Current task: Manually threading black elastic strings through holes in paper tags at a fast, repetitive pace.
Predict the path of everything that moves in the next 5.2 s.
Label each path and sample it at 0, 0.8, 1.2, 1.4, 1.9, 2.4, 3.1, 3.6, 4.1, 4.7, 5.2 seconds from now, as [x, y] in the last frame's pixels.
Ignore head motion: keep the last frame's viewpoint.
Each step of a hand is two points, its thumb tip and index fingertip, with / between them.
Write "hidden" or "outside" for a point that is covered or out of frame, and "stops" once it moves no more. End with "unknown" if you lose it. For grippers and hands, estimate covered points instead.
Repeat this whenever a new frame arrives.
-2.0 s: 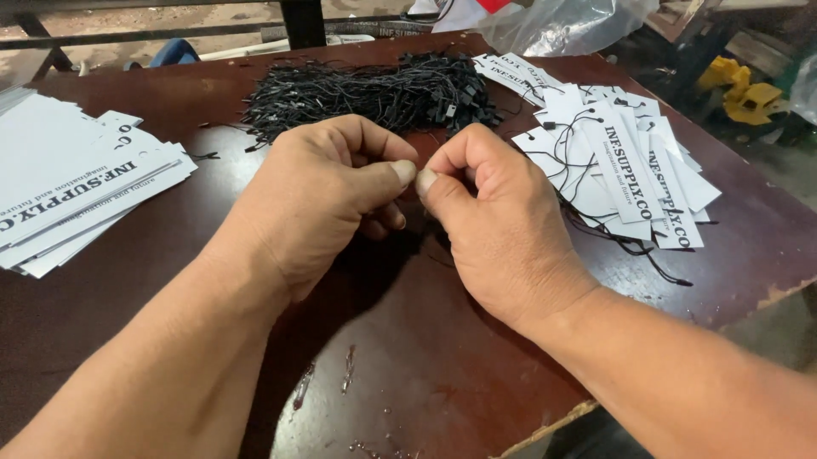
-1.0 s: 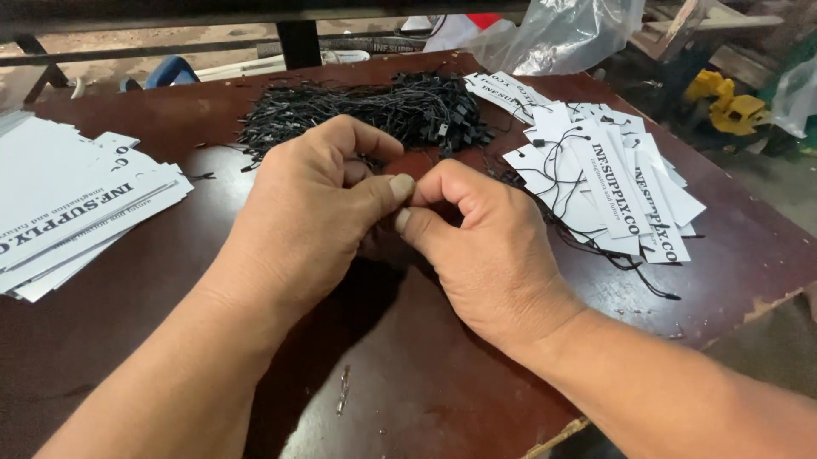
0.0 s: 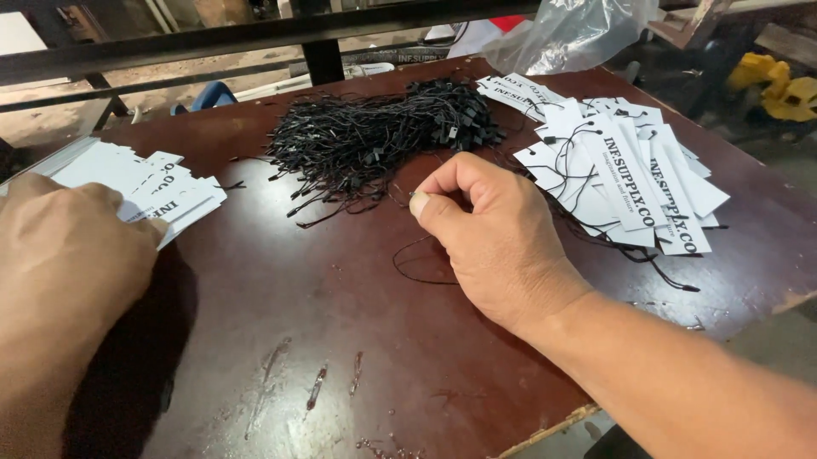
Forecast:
black elastic string: [398, 258] [396, 261] [397, 259] [407, 256] [447, 244] [441, 240] [408, 199] [385, 170] [394, 147] [537, 96] [578, 124]
white printed paper tag: hidden [106, 172] [258, 184] [361, 203] [391, 234] [381, 250] [415, 280] [419, 238] [490, 192] [553, 136] [596, 119]
left hand: [163, 221]/[116, 227] [87, 159]/[78, 172] [249, 157]/[259, 179] [347, 217]/[376, 173] [405, 245]/[446, 184] [409, 238]/[435, 198] [398, 204]/[393, 222] [297, 165]/[321, 166] [279, 144]/[257, 175] [376, 187]/[382, 173] [463, 269]/[491, 222]
right hand: [423, 203]/[424, 220] [422, 203]/[423, 220] [425, 201]/[424, 215] [438, 186]/[435, 198] [444, 182]/[441, 198] [431, 191]/[430, 212] [427, 213]/[422, 245] [441, 185]/[446, 214] [513, 138]/[511, 132] [564, 101]/[575, 82] [615, 106]/[593, 100]

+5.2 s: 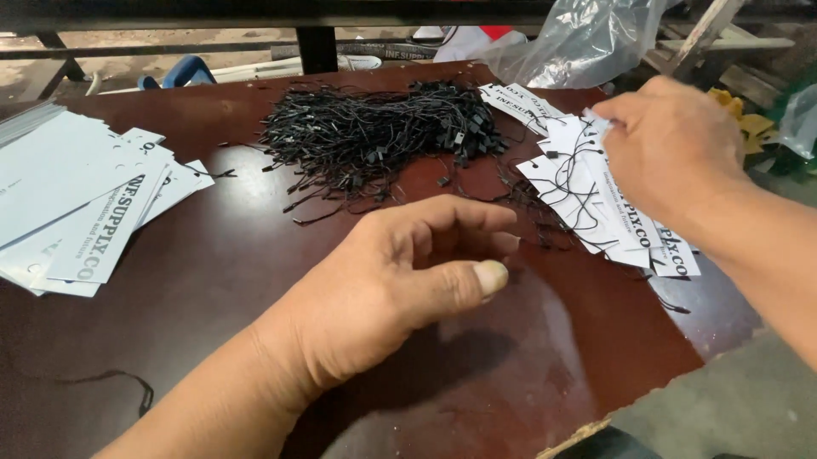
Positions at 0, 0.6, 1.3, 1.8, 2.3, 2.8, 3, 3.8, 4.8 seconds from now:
white printed paper tag: [608, 135] [633, 164] stops
black elastic string: hidden [446, 179] [510, 181] [482, 197] [450, 215] [418, 176] [423, 177] hidden [420, 245]
left hand: [498, 277]/[515, 229] [348, 177]/[367, 172] [354, 186]/[372, 184] [428, 228]/[475, 206] [337, 144]/[316, 113] [287, 130]/[275, 125] [297, 128]/[287, 135] [426, 192]/[379, 251] [115, 176]/[55, 172]
right hand: [620, 124]/[597, 116] [464, 164]/[447, 156] [499, 112]/[501, 130] [450, 236]/[444, 233] [538, 263]/[524, 268] [550, 213]/[528, 209] [549, 214]/[524, 211] [418, 224]/[433, 240] [440, 223]/[445, 249]

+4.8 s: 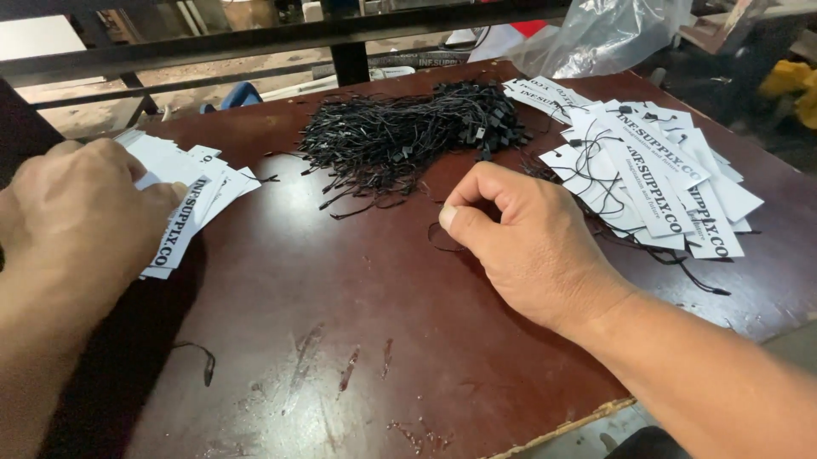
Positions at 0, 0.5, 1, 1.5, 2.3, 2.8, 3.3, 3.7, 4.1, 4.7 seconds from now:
black elastic string: [433, 235] [426, 237] [461, 196] [445, 190] [418, 181] [410, 163] [395, 155] [459, 159] [520, 135] [669, 73]
white printed paper tag: [163, 163] [294, 160] [428, 251] [488, 262] [484, 247] [489, 224] [511, 216] [507, 215] [524, 202] [689, 115]
left hand: [178, 188]/[133, 187] [275, 165]/[290, 149] [426, 233]/[461, 199] [439, 215]/[446, 212] [373, 180]/[372, 188] [314, 170]/[329, 164] [274, 150]/[263, 166] [364, 182]/[360, 187] [351, 188]/[353, 186] [357, 190]/[356, 185]
right hand: [452, 214]/[456, 237] [451, 209]/[453, 227] [473, 198]/[472, 216] [448, 205]/[443, 229] [474, 202]/[480, 226] [492, 178]/[491, 201] [519, 166]/[519, 141] [511, 171]/[507, 174] [539, 154]/[548, 157] [693, 63]/[697, 38]

